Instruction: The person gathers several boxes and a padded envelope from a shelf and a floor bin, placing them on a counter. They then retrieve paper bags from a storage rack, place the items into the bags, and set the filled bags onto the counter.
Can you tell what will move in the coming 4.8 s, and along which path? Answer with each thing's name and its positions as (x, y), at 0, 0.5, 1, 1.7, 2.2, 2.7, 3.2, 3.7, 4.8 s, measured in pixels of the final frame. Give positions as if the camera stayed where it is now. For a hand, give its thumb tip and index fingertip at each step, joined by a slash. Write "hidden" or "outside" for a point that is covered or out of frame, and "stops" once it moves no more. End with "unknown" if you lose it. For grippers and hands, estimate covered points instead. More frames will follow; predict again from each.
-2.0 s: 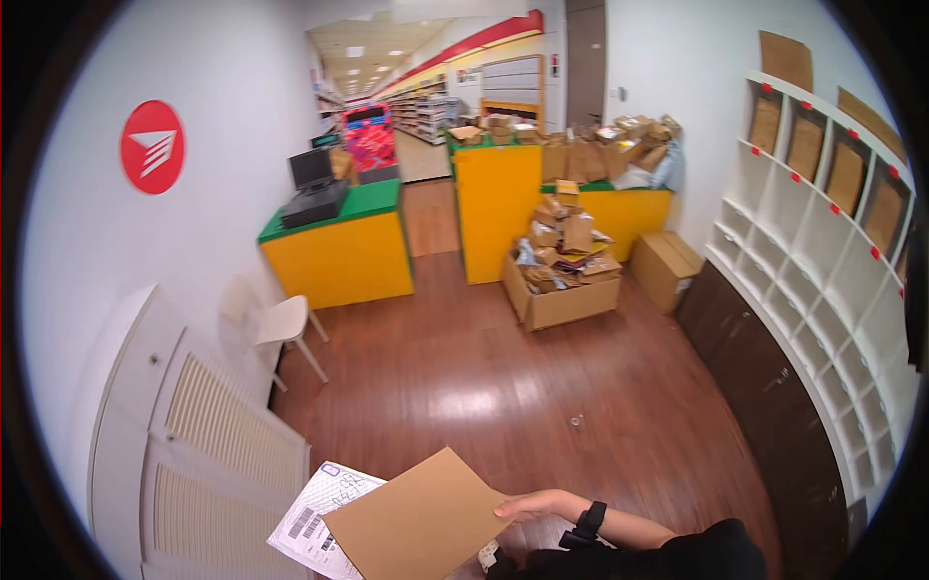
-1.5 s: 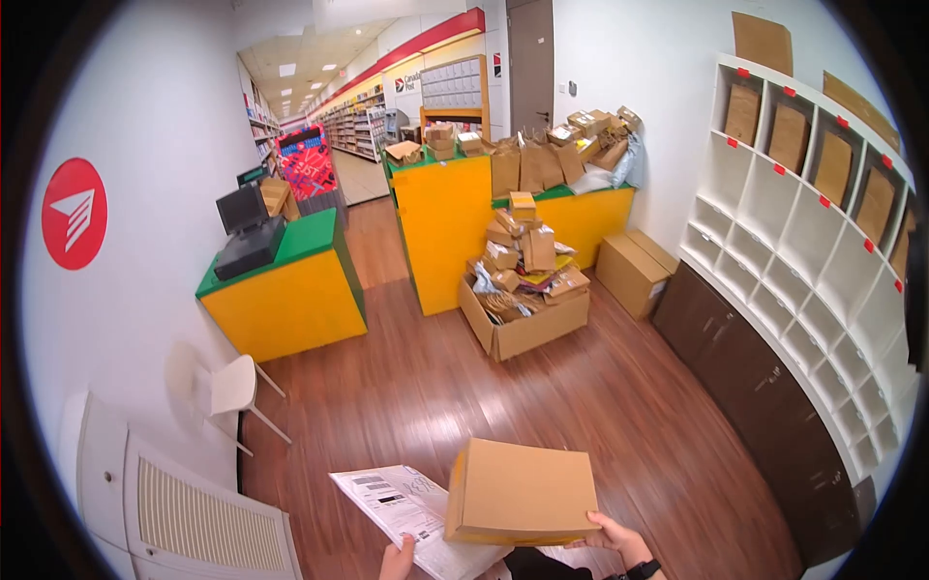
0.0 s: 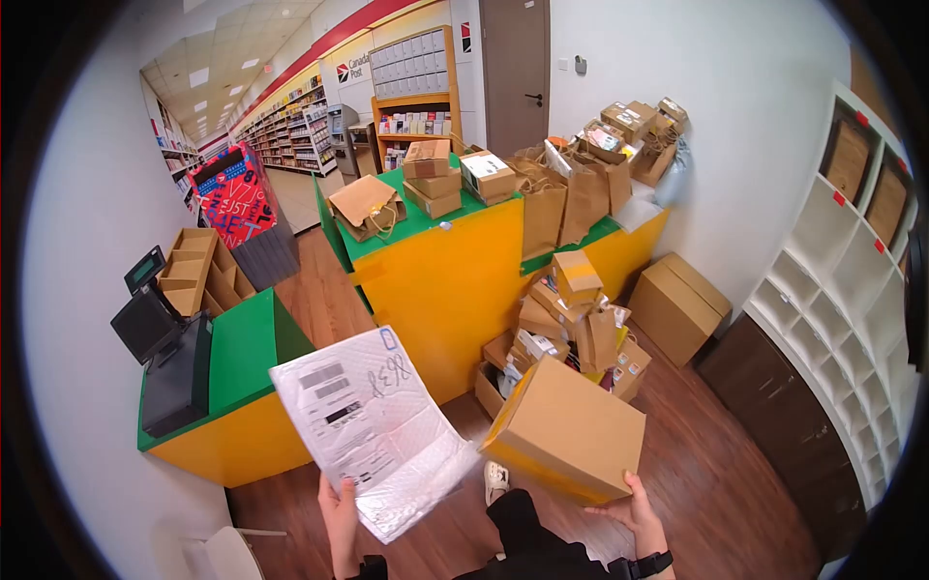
white padded envelope: (374, 426) (363, 234) (527, 121) (501, 136) (501, 136) (501, 136) (501, 136) (501, 136) hidden
large cardboard box with yellow tape: (566, 432) (559, 245) (641, 256) (603, 231) (378, 129) (352, 161) (349, 148) (377, 144) hidden
left hand: (349, 478)/(342, 460) (332, 270)/(325, 263) (519, 145)/(516, 139) (517, 224)/(524, 227) (365, 166)/(345, 159) (322, 197)/(320, 204) (325, 179)/(320, 181) (420, 189)/(422, 199) (663, 527)/(665, 528)
right hand: (629, 473)/(605, 469) (604, 291)/(576, 294) (633, 310)/(633, 306) (602, 273)/(606, 277) (410, 159)/(414, 172) (380, 199)/(397, 189) (379, 173)/(390, 156) (496, 260)/(508, 253) outside

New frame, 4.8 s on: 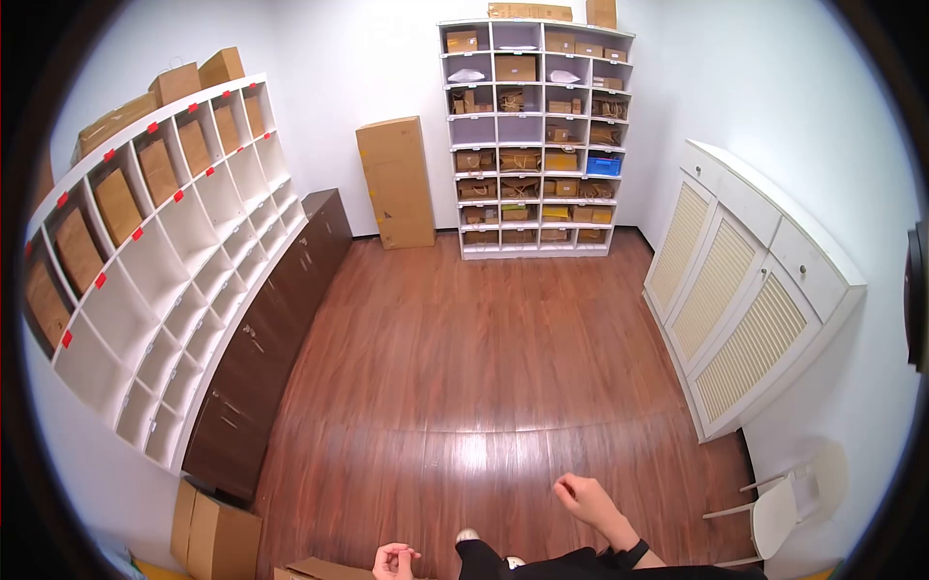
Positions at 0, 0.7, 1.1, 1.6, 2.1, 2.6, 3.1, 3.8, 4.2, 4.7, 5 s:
small cardboard box marked 0.5: (557, 133) (557, 133) (557, 133) (557, 133) (557, 133) (557, 133) (557, 133) (558, 130) (558, 128) (548, 146) (546, 148)
left hand: (406, 550)/(405, 547) (379, 340)/(384, 341) (474, 264)/(477, 265) (505, 225)/(507, 225) (524, 195)/(526, 197) (540, 174)/(540, 174) (551, 146)/(551, 146) (554, 134)/(552, 133) (551, 135)/(549, 139) (537, 141)/(539, 147) (534, 143)/(537, 149)
right hand: (558, 487)/(561, 487) (550, 342)/(552, 344) (585, 308)/(586, 311) (601, 243)/(602, 246) (596, 202)/(597, 204) (587, 183)/(589, 185) (578, 148)/(580, 147) (552, 137)/(558, 134) (555, 132)/(566, 126) (571, 146)/(579, 154) (567, 146)/(565, 147)

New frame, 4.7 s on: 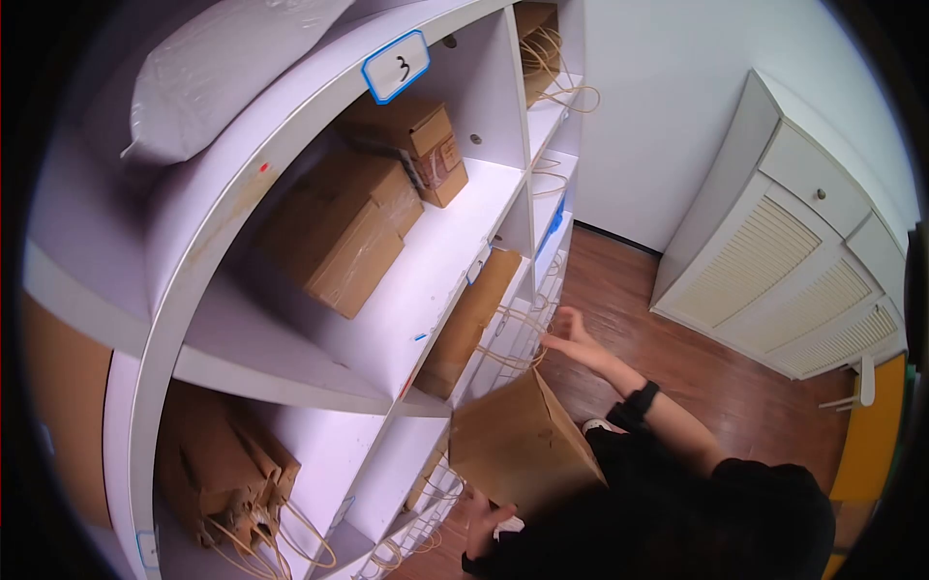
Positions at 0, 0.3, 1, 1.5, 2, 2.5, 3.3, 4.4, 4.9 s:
right hand: (544, 338)/(557, 317) (527, 348)/(520, 352) unknown

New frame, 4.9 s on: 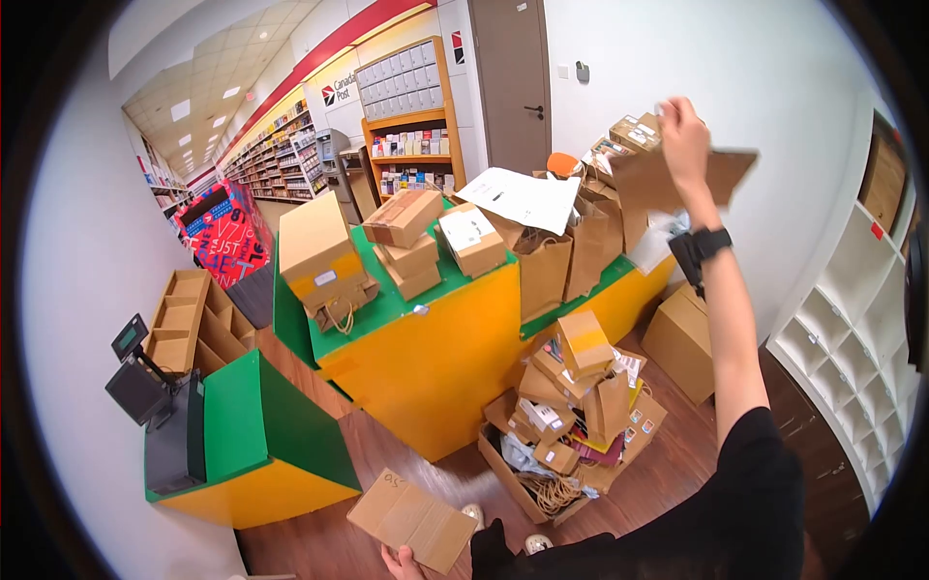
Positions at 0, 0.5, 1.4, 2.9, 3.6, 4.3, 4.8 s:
small cardboard box marked 0.5: (411, 521) (324, 397) (422, 255) (493, 186) (497, 187) (497, 187) hidden
flat brown paper bag: (679, 178) (542, 196) (568, 205) (568, 205) (568, 205) (568, 205) hidden
left hand: (402, 546)/(389, 535) (303, 403)/(307, 402) (363, 323)/(370, 307) (349, 384)/(355, 383) (362, 386)/(368, 387) (475, 424)/(481, 428) outside
right hand: (669, 110)/(668, 115) (549, 228)/(549, 231) (431, 263)/(455, 250) (501, 204)/(516, 192) (526, 342)/(529, 343) (585, 493)/(591, 492) outside

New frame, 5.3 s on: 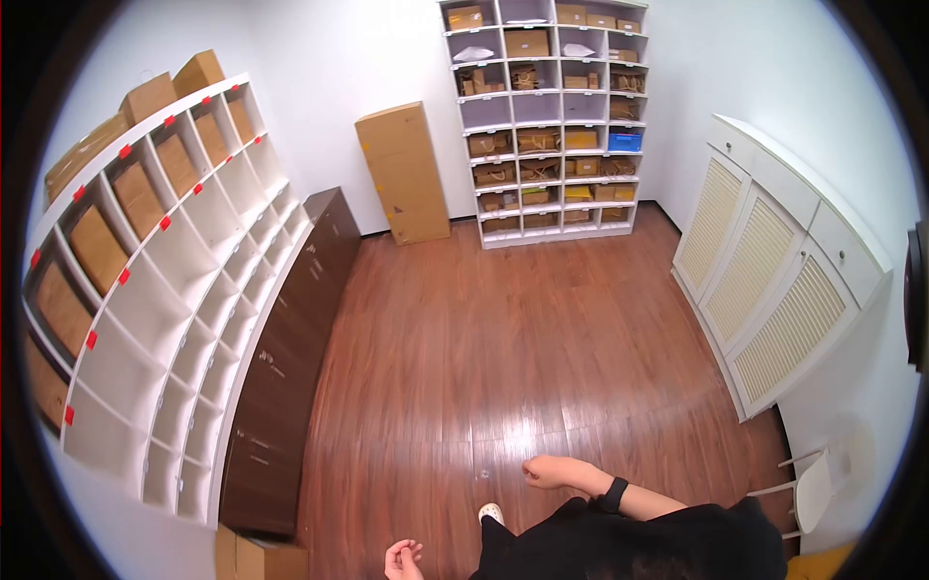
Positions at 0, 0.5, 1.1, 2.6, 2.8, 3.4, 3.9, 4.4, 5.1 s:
left hand: (405, 548)/(409, 543) (421, 404)/(426, 405) (564, 263)/(567, 264) (571, 165)/(571, 167) (577, 145)/(578, 147) (576, 144)/(578, 145) (586, 134)/(587, 135) (578, 132)/(579, 133) (611, 132)/(610, 134)
right hand: (526, 481)/(526, 474) (546, 411)/(544, 415) (618, 283)/(612, 287) (604, 180)/(606, 183) (597, 164)/(599, 167) (625, 145)/(627, 147) (622, 121)/(624, 116) (626, 117)/(630, 109) (633, 115)/(637, 118)

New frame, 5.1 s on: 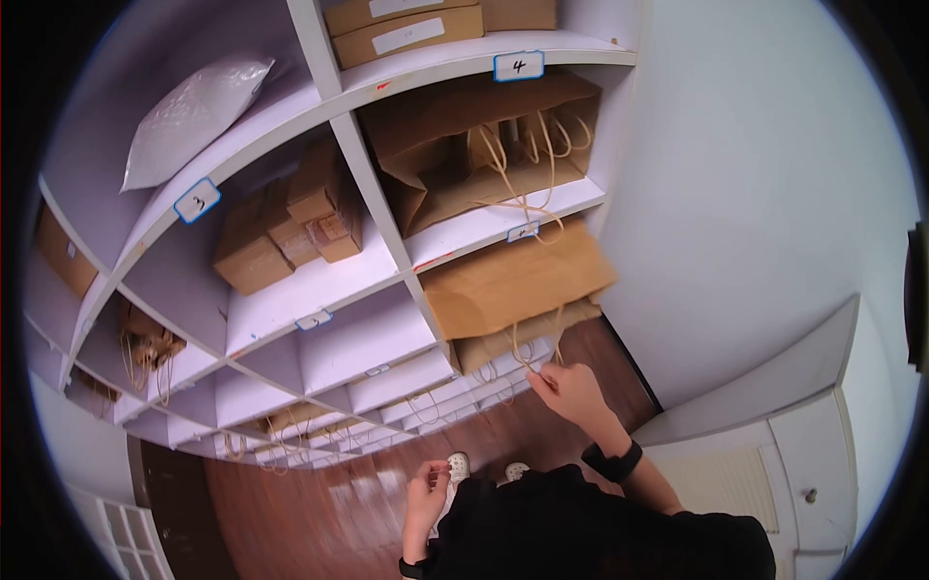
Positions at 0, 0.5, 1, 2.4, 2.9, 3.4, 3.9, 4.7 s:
brown paper bag holding a yellow parcel: (517, 290) (568, 375) outside hidden hidden hidden hidden hidden
left hand: (444, 471)/(446, 466) (469, 529)/(467, 523) outside outside unknown
right hand: (535, 376)/(552, 386) (619, 444)/(641, 463) outside outside unknown

